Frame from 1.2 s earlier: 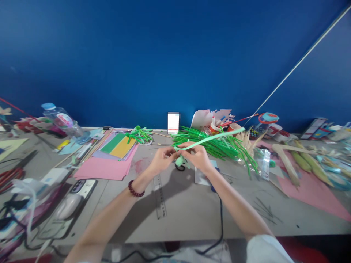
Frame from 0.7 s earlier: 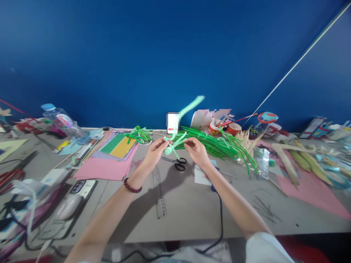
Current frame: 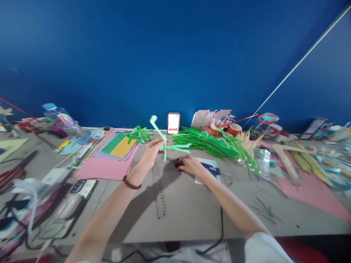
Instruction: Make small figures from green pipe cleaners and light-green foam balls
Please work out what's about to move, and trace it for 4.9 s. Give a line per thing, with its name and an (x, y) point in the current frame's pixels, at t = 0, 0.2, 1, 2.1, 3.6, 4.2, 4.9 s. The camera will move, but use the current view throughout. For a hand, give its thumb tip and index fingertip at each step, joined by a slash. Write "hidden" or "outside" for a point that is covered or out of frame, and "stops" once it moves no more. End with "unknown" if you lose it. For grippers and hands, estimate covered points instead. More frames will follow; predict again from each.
light-green pipe cleaner figure: (165, 144) (164, 143) (160, 145) (168, 151) (174, 152) stops
black-handled scissors: (179, 164) (179, 164) (195, 140) (187, 155) stops
left hand: (168, 141)/(168, 143) (168, 142)/(169, 144) (165, 142)/(167, 144) (172, 147)/(171, 151) stops
right hand: (178, 168)/(179, 165) (180, 166)/(179, 162) (194, 144)/(195, 149) (191, 159)/(190, 162) (188, 158)/(190, 161) (187, 158)/(188, 162) (188, 159)/(187, 164)

